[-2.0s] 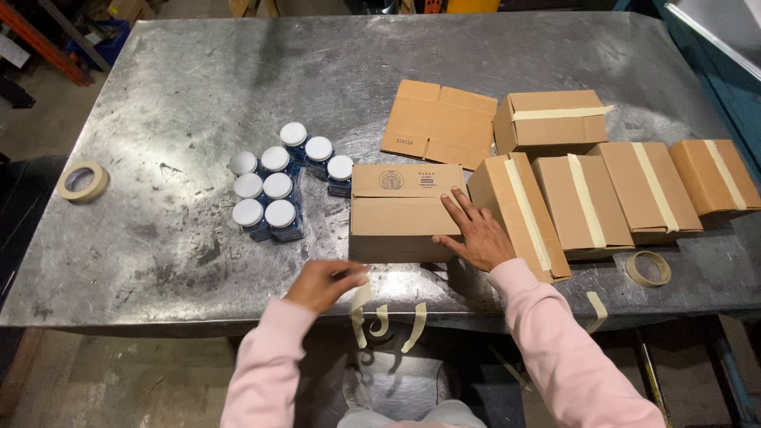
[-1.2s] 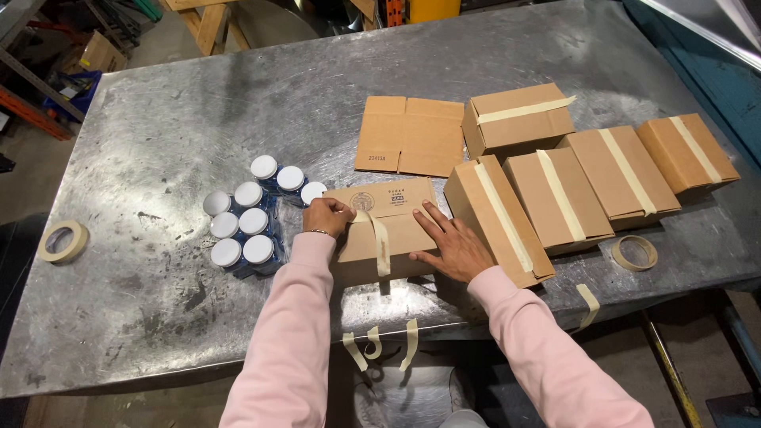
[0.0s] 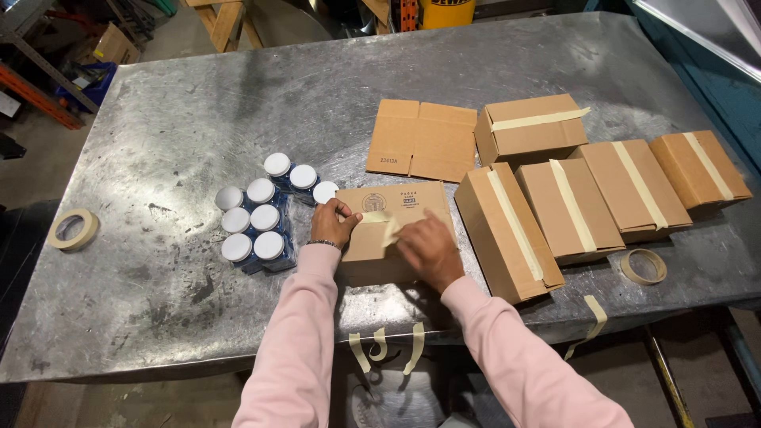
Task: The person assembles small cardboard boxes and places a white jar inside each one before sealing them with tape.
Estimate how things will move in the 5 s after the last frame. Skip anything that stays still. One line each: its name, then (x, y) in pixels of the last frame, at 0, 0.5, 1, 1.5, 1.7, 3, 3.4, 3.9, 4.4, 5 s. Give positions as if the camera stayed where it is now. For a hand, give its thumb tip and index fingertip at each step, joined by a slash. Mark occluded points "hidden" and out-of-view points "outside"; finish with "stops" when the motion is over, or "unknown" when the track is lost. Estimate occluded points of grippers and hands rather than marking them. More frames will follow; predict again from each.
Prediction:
small brown cardboard box: (390, 231) (395, 231) (392, 230) (390, 231) (388, 233) (403, 250) (398, 249) (391, 253) stops
strip of masking tape: (386, 225) (399, 213) (392, 214) (391, 215) (388, 215) hidden hidden hidden hidden hidden
left hand: (358, 215)/(347, 214) (357, 215)/(347, 214) (381, 228)/(382, 219) (380, 239)/(372, 217) (376, 238)/(354, 211) (360, 283)/(336, 255) (314, 275)/(307, 260) (365, 285)/(338, 260) (374, 321)/(340, 258) (375, 318)/(341, 254)
right hand: (396, 242)/(395, 238) (436, 212)/(452, 205) (391, 242)/(381, 223) (404, 241)/(432, 212) (410, 233)/(437, 206) (462, 248)/(463, 237) (476, 251)/(487, 233) (467, 254)/(488, 235) (434, 237)/(422, 207) (429, 214)/(421, 204)

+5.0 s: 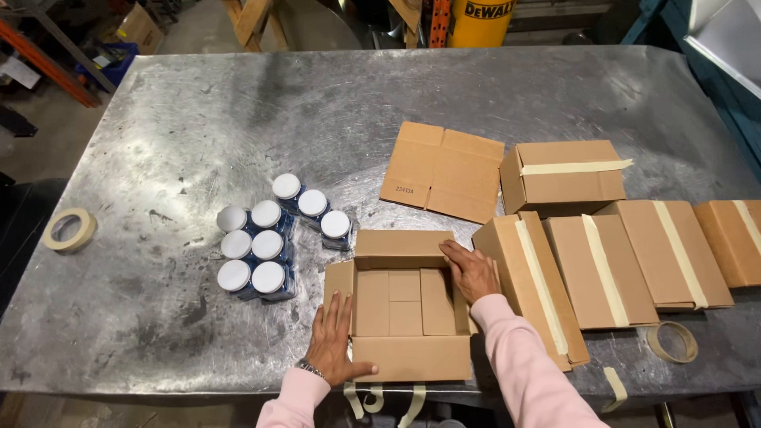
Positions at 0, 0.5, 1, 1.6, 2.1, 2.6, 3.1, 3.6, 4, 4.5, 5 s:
small brown cardboard box: (404, 303) (404, 300) (403, 298) (407, 294) (411, 288) (407, 293) (404, 286) (406, 284) (406, 289) (407, 288) (405, 295)
blue jar with white lid: (272, 281) (272, 281) (274, 276) (413, 290) (408, 296) (408, 296) (408, 296) (408, 296) (408, 296) (408, 296) hidden
left hand: (378, 369)/(348, 295) (331, 301)/(317, 272) (284, 286)/(267, 259) (419, 307)/(414, 271) (366, 275)/(375, 260) (333, 286)/(322, 258) (324, 289)/(325, 267) (324, 288)/(311, 258) (364, 298)/(366, 280) (372, 275)/(344, 229) (377, 308)/(375, 281)
right hand: (448, 258)/(440, 246) (445, 260)/(441, 245) (447, 256)/(440, 246) (448, 256)/(442, 247) (454, 259)/(447, 245) (512, 333)/(485, 313) (476, 340)/(475, 331) (473, 339)/(477, 326) (473, 348)/(464, 302) (444, 326)/(464, 284) (444, 321)/(450, 287)

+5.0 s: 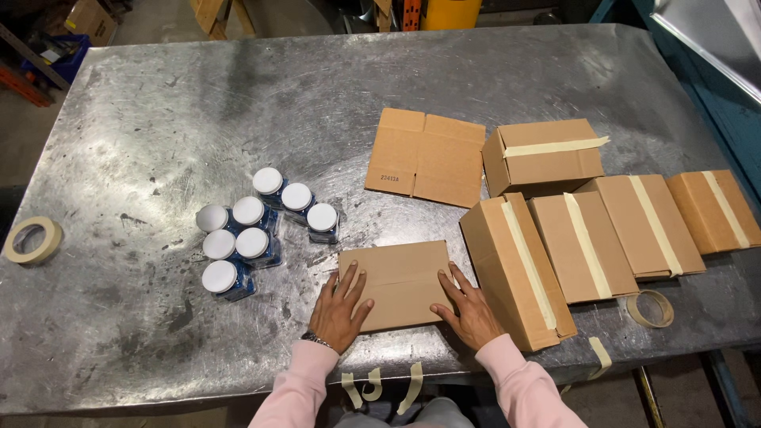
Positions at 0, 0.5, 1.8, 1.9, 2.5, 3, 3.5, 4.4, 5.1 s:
left hand: (369, 301)/(365, 273) (363, 293)/(364, 270) (383, 334)/(365, 286) (381, 334)/(364, 287) unknown
right hand: (435, 308)/(440, 273) (422, 324)/(435, 277) (430, 329)/(440, 287) (434, 329)/(439, 288) (480, 316)/(444, 290) (431, 330)/(439, 297) (439, 335)/(439, 295) (551, 389)/(532, 389) (590, 401)/(574, 389)

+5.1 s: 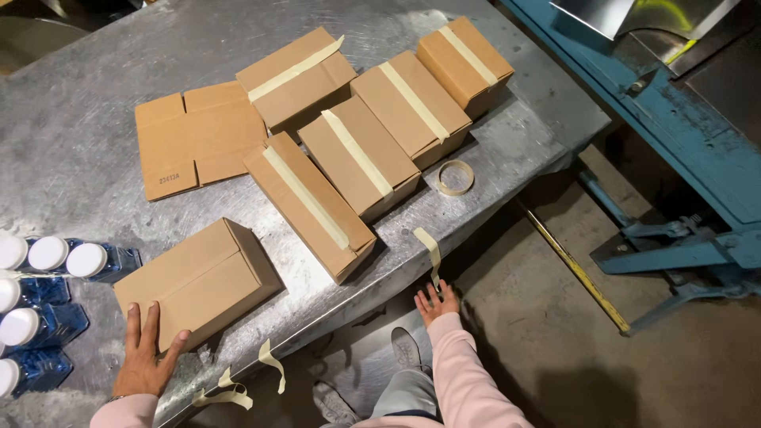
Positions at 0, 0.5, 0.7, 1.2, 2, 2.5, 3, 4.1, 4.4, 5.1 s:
small brown cardboard box: (197, 285) (196, 285) (196, 287) (186, 291) (162, 302) (163, 304) (183, 295) (191, 291) (195, 294) (198, 293)
strip of masking tape: (433, 257) (445, 263) (455, 244) (303, 347) (175, 339) (189, 315) (187, 311) (197, 281) (189, 286) (178, 292)
left hand: (185, 336)/(154, 303) (185, 333)/(154, 301) (186, 334)/(156, 301) (180, 333)/(153, 307) (174, 316)/(183, 305) (178, 313)/(186, 302) (184, 308)/(191, 312) (181, 286)/(177, 293) (164, 299)/(164, 301) (122, 314)/(110, 314)
right hand: (449, 284)/(441, 280) (480, 273)/(490, 267) (490, 251)/(508, 240) (313, 326)/(313, 322) (183, 303)/(185, 293) (189, 284)/(192, 273) (220, 255)/(224, 246) (236, 265)/(226, 263) (243, 271)/(225, 268) (247, 272)/(228, 269)

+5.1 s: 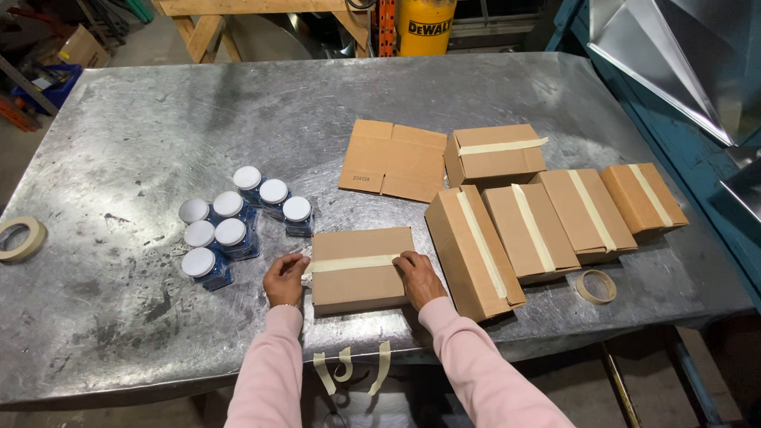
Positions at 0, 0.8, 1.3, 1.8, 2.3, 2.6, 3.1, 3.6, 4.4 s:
small brown cardboard box: (363, 271) (364, 271) (363, 267) (365, 269) (365, 268) (363, 266) (367, 254) (362, 241) (371, 241)
strip of masking tape: (353, 263) (356, 262) (362, 260) (365, 260) (365, 261) (363, 260) (365, 247) (362, 237) (365, 219)
left hand: (310, 257)/(301, 253) (318, 263)/(319, 254) (355, 281)/(357, 263) (358, 281)/(324, 253) (357, 281)/(311, 253) (357, 280)/(310, 254) (362, 284)/(305, 279) (349, 281)/(316, 281) (331, 159)/(325, 159)
right hand: (406, 274)/(395, 264) (405, 274)/(394, 265) (365, 287)/(368, 263) (379, 285)/(411, 255) (386, 281)/(417, 254) (384, 279)/(416, 257) (395, 244)/(415, 225) (385, 205)/(393, 196) (411, 167)/(416, 162)

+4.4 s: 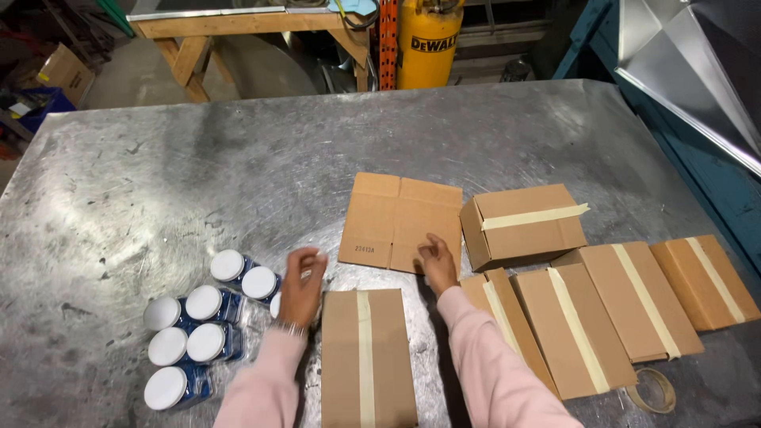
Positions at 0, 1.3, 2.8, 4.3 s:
flattened cardboard box: (402, 222) (345, 220) (324, 343) (233, 405)
left hand: (322, 257)/(315, 251) (285, 264)/(275, 250) (252, 403)/(252, 387) outside
right hand: (420, 245)/(426, 234) (422, 235)/(427, 223) (433, 359)/(421, 352) (412, 382)/(416, 356)

